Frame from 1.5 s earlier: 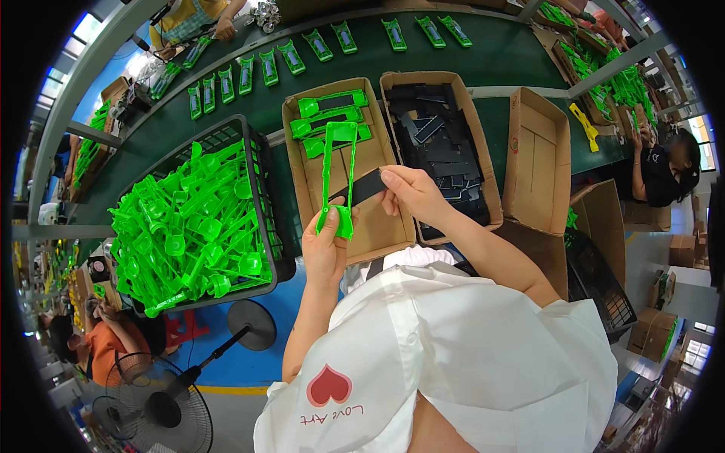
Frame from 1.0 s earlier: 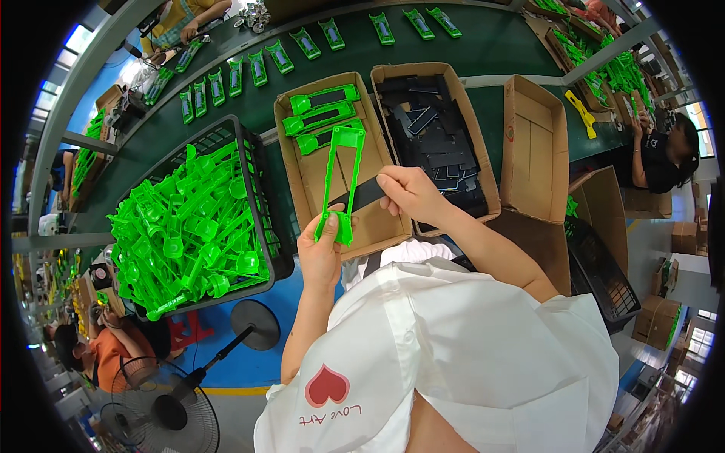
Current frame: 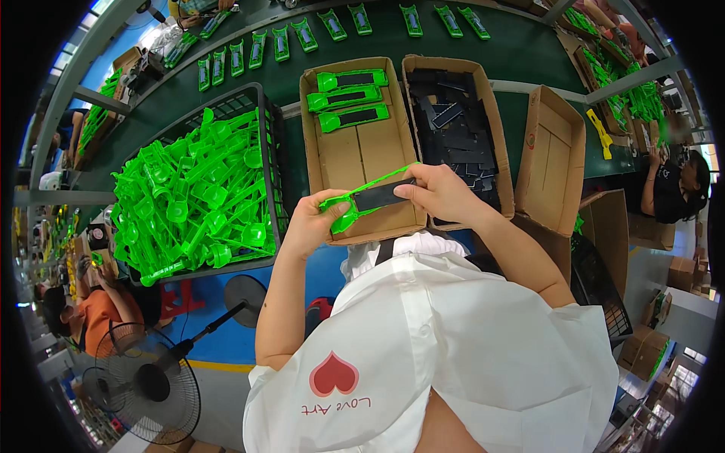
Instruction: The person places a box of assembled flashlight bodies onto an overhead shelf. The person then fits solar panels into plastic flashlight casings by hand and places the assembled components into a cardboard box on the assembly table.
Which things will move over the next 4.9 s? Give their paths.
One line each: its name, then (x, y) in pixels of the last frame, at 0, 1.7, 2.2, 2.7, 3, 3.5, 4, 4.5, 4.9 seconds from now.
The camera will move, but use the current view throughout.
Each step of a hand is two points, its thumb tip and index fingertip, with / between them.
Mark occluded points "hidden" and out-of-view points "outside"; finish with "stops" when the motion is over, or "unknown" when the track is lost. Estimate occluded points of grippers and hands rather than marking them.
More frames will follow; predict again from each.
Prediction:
green plastic flashlight casing: (368, 197) (389, 204) (435, 201) (431, 224) (361, 148) (358, 125) stops
black rectangular solar panel: (383, 196) (393, 206) (441, 201) (396, 164) (372, 146) (360, 125) stops
left hand: (347, 204)/(349, 196) (368, 209)/(366, 206) (432, 203)/(425, 197) (440, 218)/(429, 211) (366, 156)/(365, 141) (351, 154)/(347, 149) (326, 171)/(325, 162) (238, 157)/(235, 159) (208, 173)/(201, 168)
right hand: (399, 191)/(408, 189) (408, 203)/(424, 200) (438, 199)/(447, 197) (434, 195)/(429, 198) (416, 216)/(424, 198) (434, 207)/(438, 204) (458, 155)/(462, 142) (453, 150)/(463, 159) (435, 163)/(446, 165)

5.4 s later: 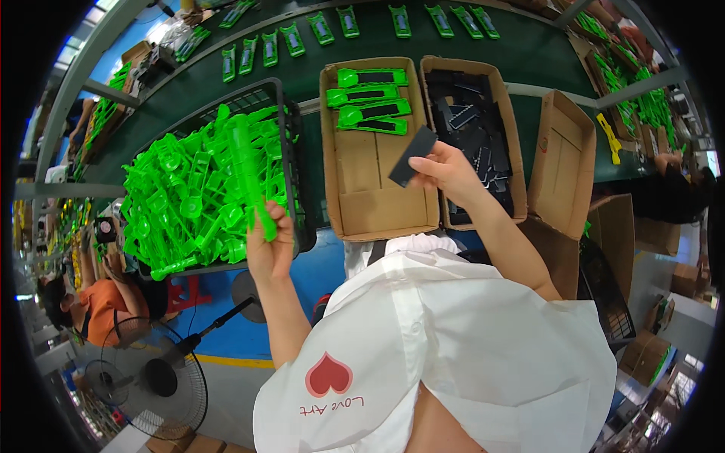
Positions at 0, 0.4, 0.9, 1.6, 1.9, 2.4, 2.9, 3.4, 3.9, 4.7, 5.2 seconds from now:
green plastic flashlight casing: (250, 176) (325, 141) (368, 152) (369, 199) (369, 200) (388, 201) (403, 199) (372, 131) (376, 145) stops
black rectangular solar panel: (412, 156) (386, 175) (387, 172) (384, 193) (381, 195) (390, 200) (409, 198) (395, 171) (381, 146) stops
green plastic flashlight casing: hidden hidden hidden hidden hidden hidden hidden hidden hidden (228, 163) (325, 149)
black rectangular solar panel: hidden hidden hidden hidden hidden hidden hidden hidden (491, 160) (469, 128) (394, 149)
left hand: (253, 214)/(261, 197) (323, 179)/(343, 169) (347, 186)/(358, 174) (344, 204)/(347, 196) (349, 204)/(352, 198) (374, 212)/(359, 206) (396, 201)/(384, 194) (381, 151)/(373, 146) (278, 168)/(266, 174) (226, 181)/(210, 180) (313, 181)/(331, 171)
right hand: (414, 161)/(411, 155) (384, 178)/(381, 170) (402, 169)/(396, 167) (404, 187)/(412, 193) (398, 188)/(412, 192) (400, 194)/(420, 185) (408, 204)/(426, 192) (449, 169)/(455, 168) (496, 162)/(497, 165) (472, 145)/(475, 143) (410, 162)/(413, 164)

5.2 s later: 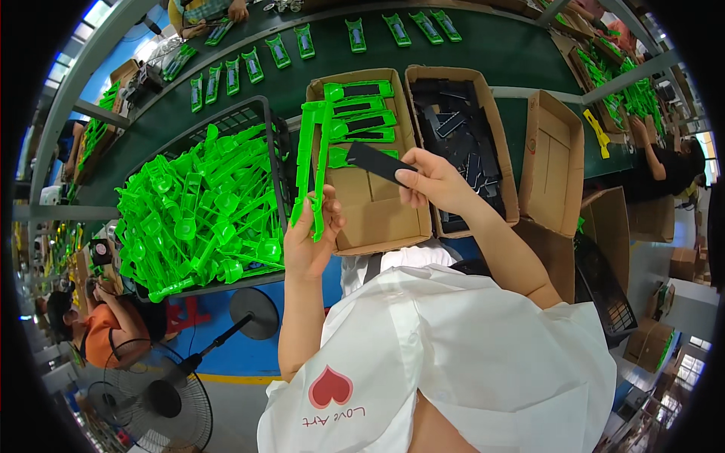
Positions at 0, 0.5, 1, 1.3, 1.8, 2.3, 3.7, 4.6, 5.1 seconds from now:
green plastic flashlight casing: (312, 168) (357, 172) (351, 159) (370, 164) (304, 158) (364, 211) (408, 212) (365, 129) (365, 129)
black rectangular solar panel: (381, 163) (402, 183) (373, 189) (387, 198) (375, 176) (377, 207) (412, 211) (370, 127) (370, 127)
left hand: (302, 201)/(319, 190) (341, 204)/(358, 185) (347, 197)/(343, 178) (368, 218)/(363, 189) (312, 196)/(315, 184) (339, 214)/(344, 210) (399, 216)/(384, 217) (321, 156)/(320, 148) (231, 202)/(220, 197)
right hand: (397, 176)/(400, 177) (381, 191)/(372, 186) (394, 188)/(390, 191) (402, 198)/(402, 204) (399, 177)/(401, 188) (401, 200)/(410, 208) (403, 212)/(423, 195) (452, 172)/(443, 157) (436, 172)/(440, 173)

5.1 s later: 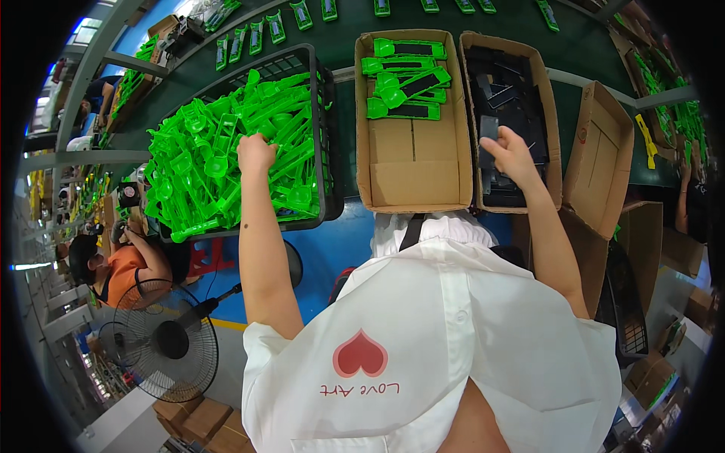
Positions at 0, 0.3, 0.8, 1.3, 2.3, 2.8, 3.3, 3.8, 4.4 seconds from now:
green plastic flashlight casing: (263, 136) (248, 110) (435, 113) (411, 109) (396, 113) (373, 111) (400, 174) (409, 173) (437, 167)
black rectangular solar panel: (488, 140) (487, 141) (454, 147) (441, 134) (441, 140) (434, 145) (412, 171) (420, 170) (444, 164)
left hand: (269, 146)/(258, 141) (229, 132)/(222, 133) (392, 151)/(403, 143) (387, 152)/(397, 143) (384, 155)/(392, 144) (366, 152)/(375, 141) (382, 176)/(385, 170) (388, 178)/(391, 171) (398, 177)/(402, 169)
right hand: (484, 140)/(488, 142) (465, 137)/(460, 138) (430, 163)/(428, 150) (433, 145)/(434, 138) (439, 140)/(436, 147) (452, 152)/(456, 160) (439, 170)/(451, 178) (443, 169)/(459, 173) (451, 168)/(471, 158)

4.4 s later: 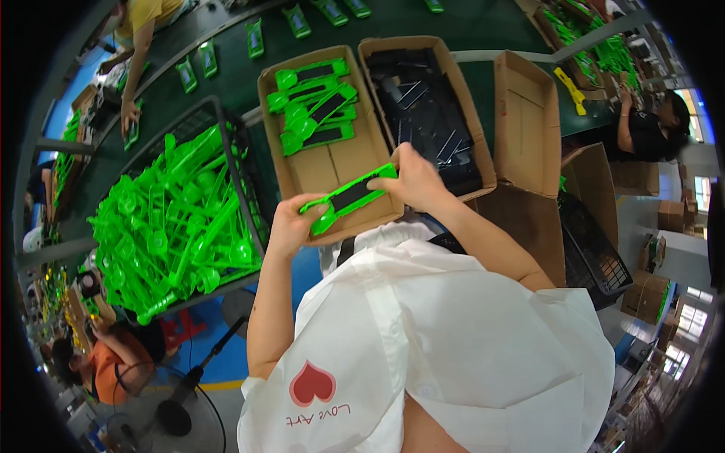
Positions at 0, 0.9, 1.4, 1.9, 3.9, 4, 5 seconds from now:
green plastic flashlight casing: (318, 137) (318, 137) (318, 137) (320, 157) hidden hidden (320, 123)
black rectangular solar panel: (323, 136) (323, 136) (323, 136) (328, 151) hidden hidden (320, 124)
green plastic flashlight casing: (324, 111) (324, 111) (311, 120) (316, 109) stops
black rectangular solar panel: (328, 108) (328, 108) (312, 116) (321, 110) stops
green plastic flashlight casing: (349, 198) (321, 137) (312, 142) stops
black rectangular solar panel: (353, 195) (326, 136) (321, 138) stops
green plastic flashlight casing: hidden hidden hidden hidden (287, 176) (277, 174) (310, 198)
left hand: (322, 212)/(324, 203) (314, 147)/(308, 125) (303, 149)/(304, 144) (318, 165)/(315, 158) (285, 195)/(298, 179) (288, 194)/(298, 176) (300, 208)/(304, 199)
right hand: (370, 187)/(387, 171) (386, 169)/(391, 160) (412, 153)/(420, 143) (415, 158)/(419, 157) (334, 182)/(339, 181) (334, 179)/(344, 178) (344, 177)/(367, 150)

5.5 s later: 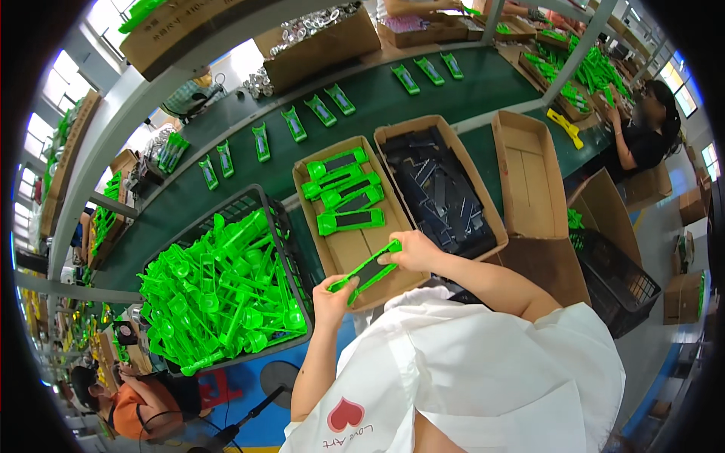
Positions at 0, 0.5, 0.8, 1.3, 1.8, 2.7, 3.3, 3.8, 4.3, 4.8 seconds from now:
green plastic flashlight casing: (366, 272) (382, 264) (373, 236) (353, 239) stops
black rectangular solar panel: (370, 271) (384, 263) (375, 236) (358, 237) stops
green plastic flashlight casing: hidden hidden hidden hidden (258, 274) (314, 244) (331, 237) (337, 243) (357, 276) (363, 272)
black rectangular solar panel: hidden hidden hidden hidden (396, 219) (381, 220) (360, 236) (364, 250) (367, 268) (367, 267)
left hand: (355, 281)/(353, 281) (378, 270)/(364, 276) (356, 255)/(348, 239) (262, 255)/(251, 255) (263, 284)/(265, 289) (313, 276)/(321, 265) (333, 266)/(342, 255) (332, 270)/(341, 261) (342, 283)/(344, 276) (345, 282)/(347, 276)
right hand: (382, 262)/(397, 257) (379, 283)/(383, 257) (427, 225)/(435, 213) (442, 217)/(449, 219) (401, 229)/(402, 235) (373, 233)/(369, 227) (363, 238)/(364, 211) (378, 232)/(377, 233) (380, 261)/(383, 262) (380, 243)/(397, 222)

